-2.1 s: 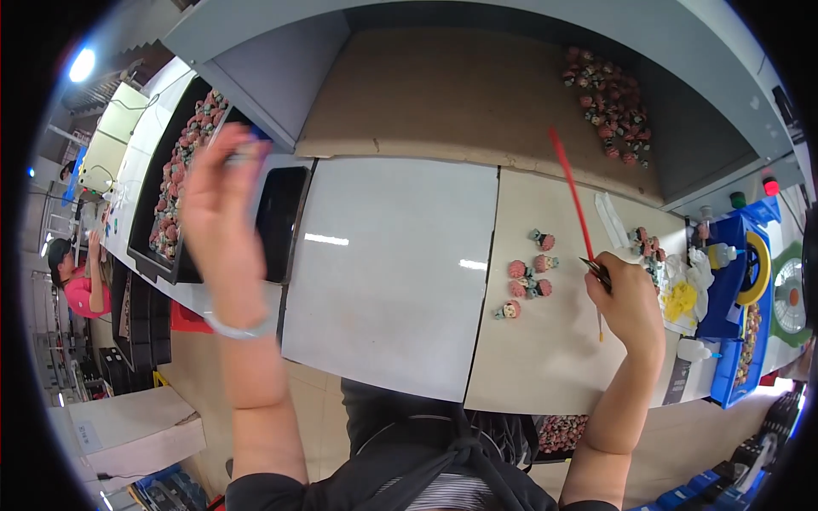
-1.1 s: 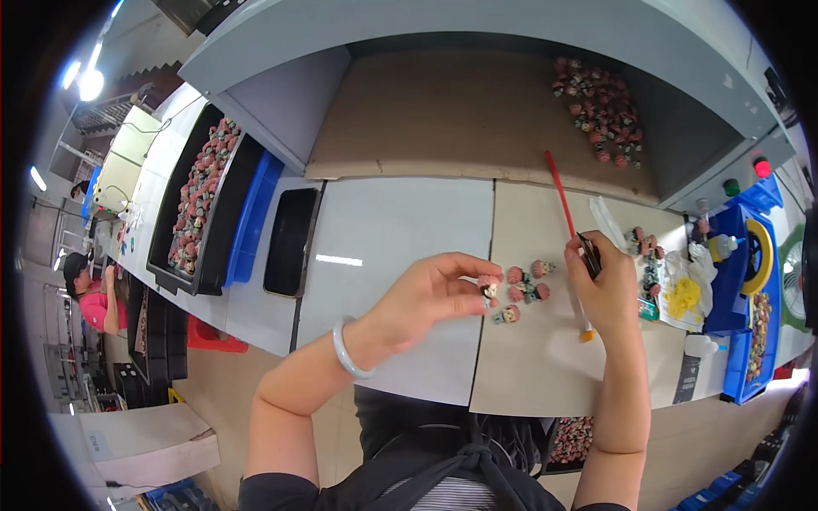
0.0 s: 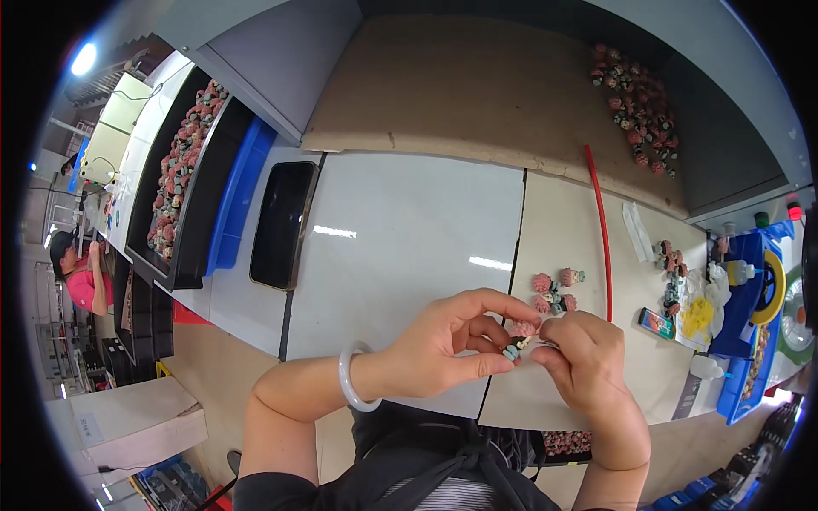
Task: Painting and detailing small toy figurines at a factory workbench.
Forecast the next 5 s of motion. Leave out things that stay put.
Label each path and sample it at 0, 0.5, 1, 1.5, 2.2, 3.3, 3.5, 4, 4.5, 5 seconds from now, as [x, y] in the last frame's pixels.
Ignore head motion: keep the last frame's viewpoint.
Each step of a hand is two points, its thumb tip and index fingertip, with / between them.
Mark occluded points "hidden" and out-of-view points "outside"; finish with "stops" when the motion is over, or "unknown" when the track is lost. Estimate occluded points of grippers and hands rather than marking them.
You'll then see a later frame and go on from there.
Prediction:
black craft knife: [553, 344] [543, 349] [543, 354] [548, 353] [549, 360] [543, 346] [543, 343] [601, 336] [554, 352] [552, 356]
left hand: [507, 366]/[527, 319] [501, 376]/[523, 331] [503, 372]/[529, 331] [505, 370]/[532, 327] [504, 379]/[532, 339] [501, 358]/[526, 316] [501, 356]/[526, 313] [501, 345]/[526, 304] [503, 371]/[528, 327] [503, 379]/[528, 335]
right hand: [536, 342]/[553, 332] [516, 359]/[548, 349] [518, 363]/[549, 353] [518, 360]/[557, 353] [517, 375]/[544, 359] [528, 352]/[534, 314] [527, 351]/[533, 313] [587, 338]/[582, 323] [516, 362]/[554, 353] [512, 367]/[542, 354]

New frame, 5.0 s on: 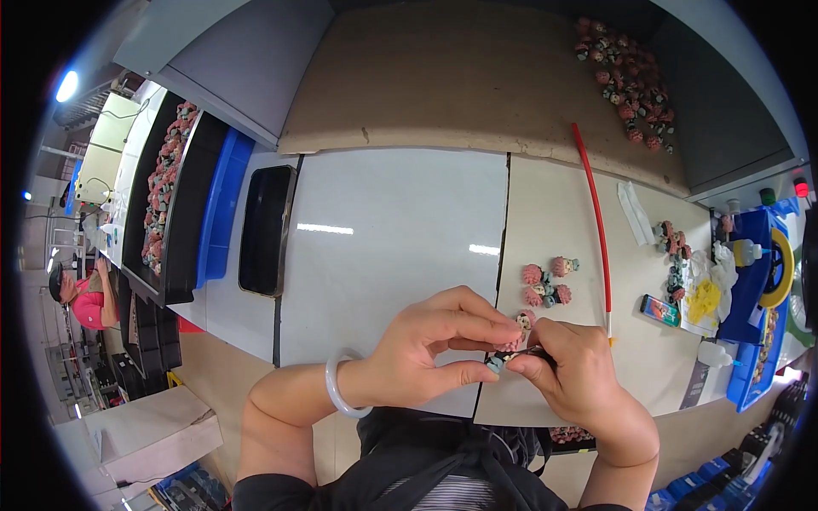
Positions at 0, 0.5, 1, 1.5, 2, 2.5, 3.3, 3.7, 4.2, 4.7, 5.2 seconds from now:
red-handled paintbrush: [602, 230] [602, 230] [602, 230] [602, 230] [602, 230] [602, 230] [602, 230] [604, 235] [653, 381] [583, 219] [586, 218]
black craft knife: [543, 354] [543, 353] [539, 357] [539, 358] [537, 352] [535, 358] [536, 352] [621, 270] [602, 377] [568, 362] [535, 347]
pink-haired toy figurine: [502, 354] [503, 354] [500, 363] [503, 357] [502, 357] [500, 358] [501, 354] [501, 321] [500, 338] [504, 333] [499, 341]
left hand: [489, 381]/[513, 335] [489, 382]/[511, 332] [484, 391]/[510, 338] [488, 388]/[511, 340] [487, 386]/[506, 337] [490, 386]/[507, 344] [492, 379]/[507, 340] [488, 347]/[499, 301] [493, 362]/[512, 317] [488, 359]/[511, 312] [484, 370]/[506, 316]
right hand: [499, 368]/[534, 351] [499, 368]/[540, 350] [496, 379]/[543, 353] [498, 378]/[536, 365] [499, 369]/[539, 352] [502, 371]/[537, 364] [505, 361]/[543, 360] [594, 282]/[616, 280] [571, 356]/[589, 345] [588, 297]/[586, 287] [520, 351]/[524, 300]

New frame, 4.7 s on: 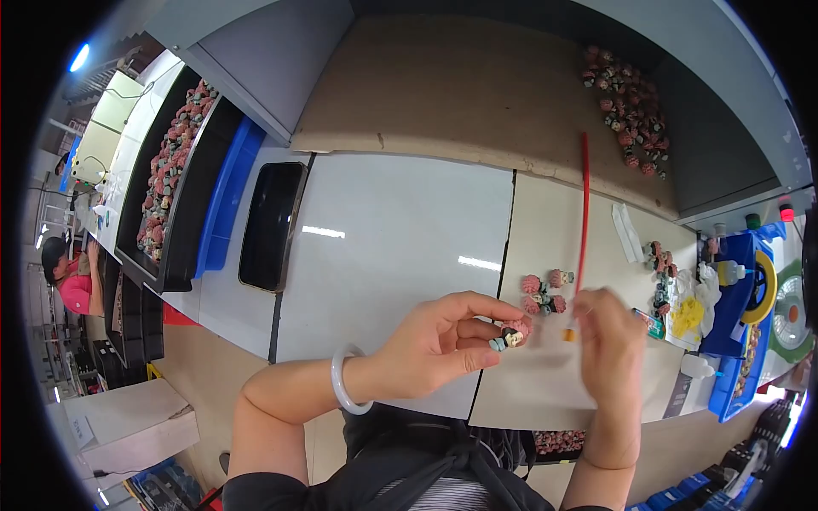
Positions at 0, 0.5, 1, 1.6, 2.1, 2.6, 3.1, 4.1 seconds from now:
black craft knife: [568, 362] [537, 349] [531, 347] [528, 342] [537, 344] [535, 344] [537, 346] hidden
right hand: [585, 306]/[583, 297] [523, 353]/[529, 305] [520, 352]/[523, 304] [519, 344]/[524, 307] [525, 347]/[538, 340] [528, 344]/[537, 341] [526, 346]/[538, 340] [526, 361]/[534, 372]

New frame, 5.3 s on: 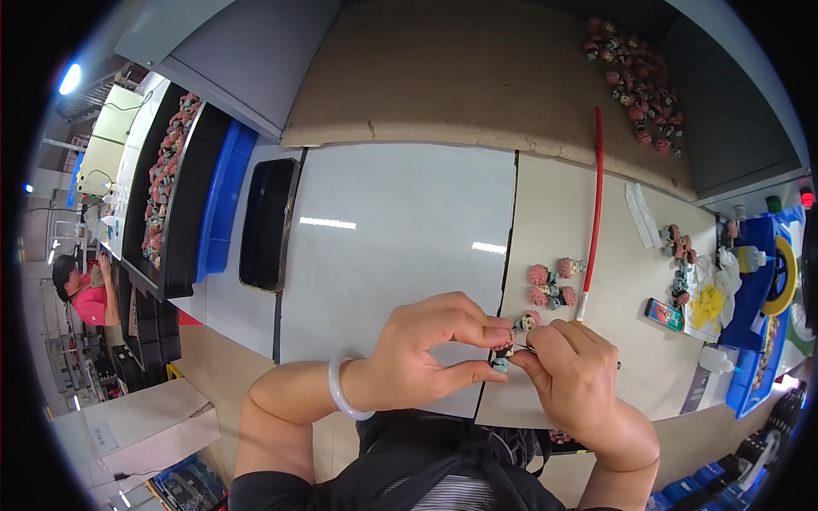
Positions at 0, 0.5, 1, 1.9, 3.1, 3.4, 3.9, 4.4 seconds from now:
black craft knife: [533, 351] [526, 356] [525, 351] [521, 340] [598, 349] [597, 342] [525, 337] [521, 334]
pink-haired toy figurine: [501, 353] [502, 353] [493, 334] [493, 347] [469, 332] [465, 326] [494, 344] [498, 338]
left hand: [494, 379]/[499, 342] [493, 377]/[499, 344] [485, 363]/[502, 311] [482, 374]/[505, 329] [468, 362]/[469, 310] [466, 360]/[465, 301] [483, 370]/[505, 319] [489, 366]/[506, 317]
right hand: [518, 356]/[538, 349] [521, 363]/[537, 357] [547, 339]/[543, 328] [503, 355]/[530, 349] [485, 344]/[509, 333] [480, 345]/[506, 330] [502, 349]/[535, 345] [509, 344]/[540, 344]

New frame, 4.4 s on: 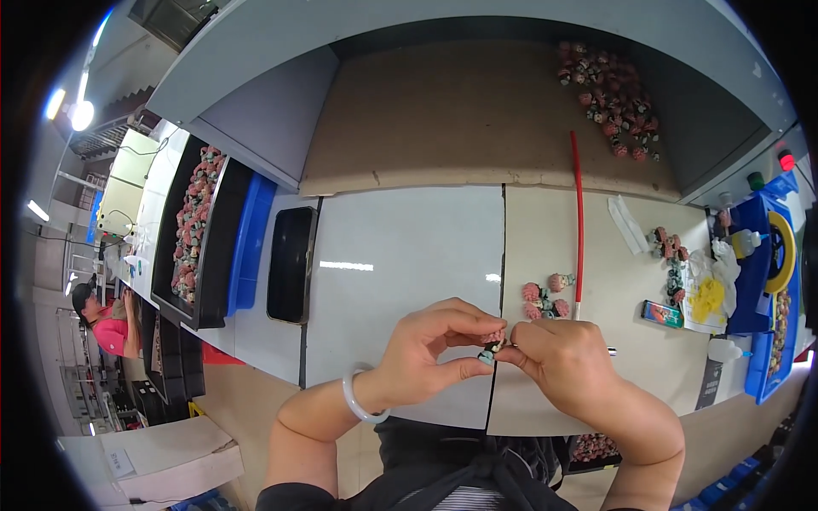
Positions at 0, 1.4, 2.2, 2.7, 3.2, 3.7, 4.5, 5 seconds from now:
black craft knife: [514, 344] [509, 342] [509, 350] [508, 355] [534, 340] [523, 351] [518, 360] [522, 354]
left hand: [486, 373]/[495, 327] [484, 374]/[494, 330] [483, 379]/[493, 331] [480, 381]/[493, 337] [476, 371]/[493, 323] [476, 373]/[490, 338] [476, 382]/[495, 347] [473, 375]/[491, 341]
right hand: [503, 354]/[532, 351] [498, 354]/[529, 352] [497, 360]/[526, 353] [498, 364]/[525, 358] [509, 357]/[531, 347] [500, 364]/[534, 349] stops

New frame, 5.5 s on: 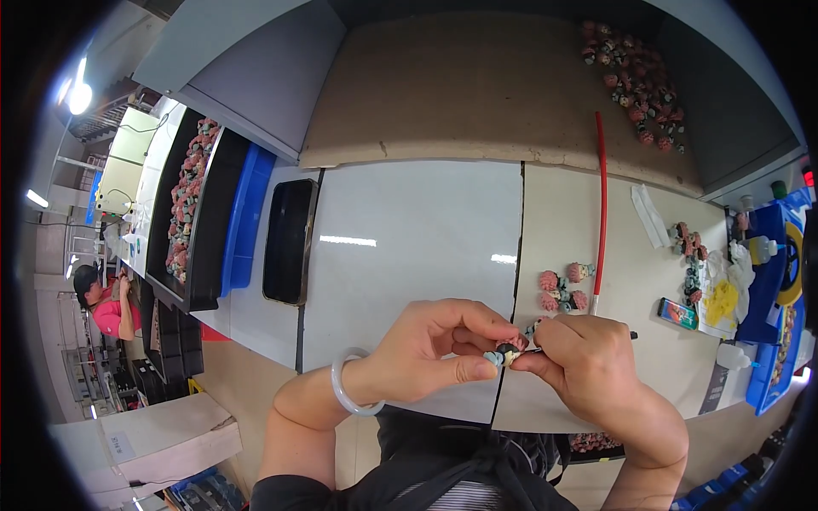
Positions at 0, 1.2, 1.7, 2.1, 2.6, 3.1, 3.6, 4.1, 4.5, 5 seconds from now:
black craft knife: [537, 350] [579, 326] [579, 325] [579, 324] [579, 324] [578, 325] [577, 330] [570, 348] [574, 351] [620, 257]
pink-haired toy figurine: [507, 351] [497, 341] [499, 343] [497, 341] [496, 338] [498, 338] [498, 333] [502, 352] [503, 351] [505, 320]
left hand: [488, 375]/[507, 335] [486, 367]/[498, 324] [485, 370]/[499, 324] [484, 370]/[497, 324] [482, 364]/[498, 318] [485, 365]/[502, 318] [486, 361]/[504, 308] [496, 383]/[502, 338] [496, 380]/[500, 340] [500, 349]/[506, 301]
right hand: [512, 365]/[553, 351] [531, 351]/[530, 307] unknown

